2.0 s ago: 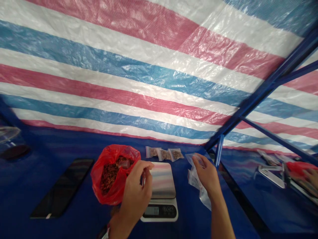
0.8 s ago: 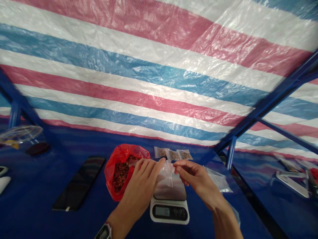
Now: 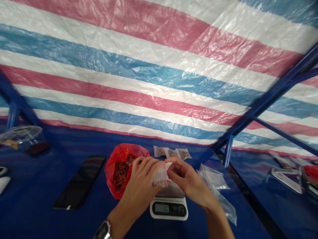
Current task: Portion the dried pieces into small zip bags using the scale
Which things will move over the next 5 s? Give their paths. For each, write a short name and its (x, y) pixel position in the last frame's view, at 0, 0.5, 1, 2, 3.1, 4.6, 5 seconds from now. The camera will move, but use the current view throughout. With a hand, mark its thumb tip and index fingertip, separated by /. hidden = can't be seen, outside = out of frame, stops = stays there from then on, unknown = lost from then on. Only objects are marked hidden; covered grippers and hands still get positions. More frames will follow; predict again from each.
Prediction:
small clear zip bag: (163, 175) (158, 173) (107, 153) (119, 161) hidden (136, 164) (134, 160)
small clear scoop cup: hidden hidden (131, 164) (135, 164) (136, 164) (136, 158) (133, 154)
left hand: (164, 178)/(167, 164) (161, 180)/(162, 162) (116, 148)/(113, 150) (118, 168)/(118, 157) unknown
right hand: (165, 171)/(163, 165) (156, 173)/(158, 168) (137, 166)/(133, 163) (139, 167)/(132, 163) (140, 169)/(130, 165) (140, 159)/(126, 161) (133, 149)/(130, 141)

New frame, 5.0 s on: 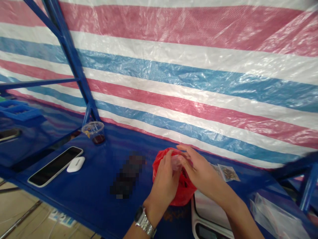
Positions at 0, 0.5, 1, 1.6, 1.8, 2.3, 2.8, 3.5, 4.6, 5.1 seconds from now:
small clear zip bag: (175, 166) hidden hidden (174, 168) (161, 163) (165, 171) (164, 171) (163, 168) (161, 167) (168, 163)
small clear scoop cup: (179, 161) (185, 169) (186, 165) (187, 160) (182, 166) (183, 178) (182, 170) (184, 173) (177, 169) (181, 161)
left hand: (178, 166)/(176, 152) (182, 174)/(180, 163) (178, 167)/(180, 157) (178, 166)/(172, 151) (165, 159)/(160, 155) (164, 175)/(164, 163) (163, 179)/(165, 161) (165, 178)/(167, 156) (168, 163)/(160, 151) (172, 164)/(171, 158)
right hand: (181, 156)/(175, 146) (143, 169)/(136, 164) (166, 153)/(154, 146) (188, 162)/(179, 154) (187, 170)/(175, 164) (189, 184)/(177, 180) (188, 175)/(179, 168) (187, 179)/(181, 170) (179, 176)/(169, 167) (184, 168)/(177, 161)

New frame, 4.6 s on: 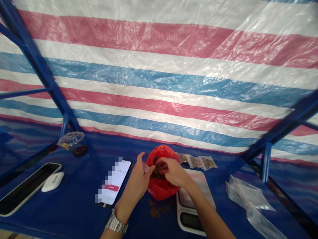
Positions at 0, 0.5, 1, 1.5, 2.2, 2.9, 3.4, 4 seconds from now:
small clear zip bag: (146, 168) (151, 163) (152, 165) (143, 165) (147, 169) (151, 163) stops
small clear scoop cup: (161, 167) (161, 159) (155, 161) (165, 169) (161, 166) (158, 157) (155, 159) (154, 159)
left hand: (151, 163)/(144, 153) (155, 163)/(154, 157) (155, 165)/(154, 155) (146, 162)/(143, 159) (152, 163)/(153, 156) (152, 164)/(152, 149) stops
right hand: (164, 173)/(154, 167) (164, 164)/(158, 159) (162, 162)/(147, 160) (171, 171)/(163, 168) (166, 170)/(158, 164) (163, 161)/(155, 155) (161, 159)/(148, 156) (158, 162)/(146, 156)

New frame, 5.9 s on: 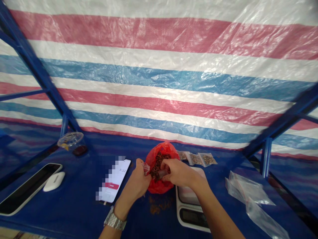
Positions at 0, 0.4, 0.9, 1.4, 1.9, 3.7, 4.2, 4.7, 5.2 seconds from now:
small clear zip bag: (147, 170) (145, 167) (143, 166) (144, 165) (148, 164) (145, 159) (157, 151) (159, 165) (199, 191)
small clear scoop cup: (163, 173) (161, 162) (161, 163) (159, 164) (156, 157) (164, 158) (165, 162) stops
left hand: (147, 175)/(146, 167) (148, 171)/(148, 163) (149, 171)/(149, 162) (150, 166)/(149, 160) (150, 163)/(153, 155) (151, 158)/(146, 151) (154, 155)/(150, 144) (156, 160)/(155, 153) (190, 180)/(186, 169)
right hand: (166, 180)/(162, 172) (170, 170)/(161, 161) (166, 168)/(160, 163) (162, 166)/(156, 161) (159, 161)/(153, 155) (156, 158)/(153, 156) (163, 147)/(160, 148) (166, 158)/(165, 157) (200, 173)/(198, 163)

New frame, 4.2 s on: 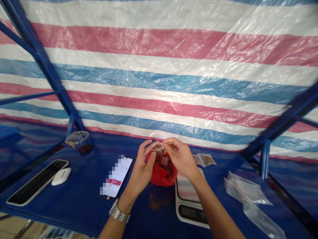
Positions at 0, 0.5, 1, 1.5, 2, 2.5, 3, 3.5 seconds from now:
small clear zip bag: (158, 149) (159, 161) (197, 187) (200, 188) (201, 192) (201, 192) (200, 191) (193, 176)
left hand: (155, 153)/(152, 142) (157, 157)/(156, 151) (189, 176)/(185, 167) (187, 178)/(190, 170) (179, 173)/(184, 172) (177, 174)/(183, 177) (175, 173)/(182, 175) (159, 177)/(163, 180)
right hand: (163, 145)/(161, 146) (166, 155)/(165, 155) (198, 170)/(196, 161) (211, 165)/(206, 160) (220, 165)/(212, 159) (220, 167)/(211, 159) (203, 173)/(199, 169) (187, 175)/(186, 166)

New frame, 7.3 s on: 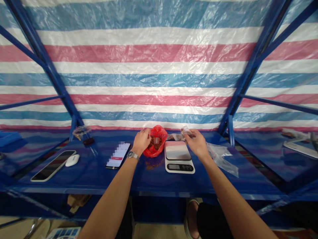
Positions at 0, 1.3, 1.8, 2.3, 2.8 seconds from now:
small clear zip bag: (187, 133) (188, 134) (180, 140) (177, 146) (178, 148)
right hand: (184, 133)/(185, 133) (185, 134)/(187, 133) (180, 142)/(178, 139) (178, 147)/(177, 139) (186, 138)/(182, 135)

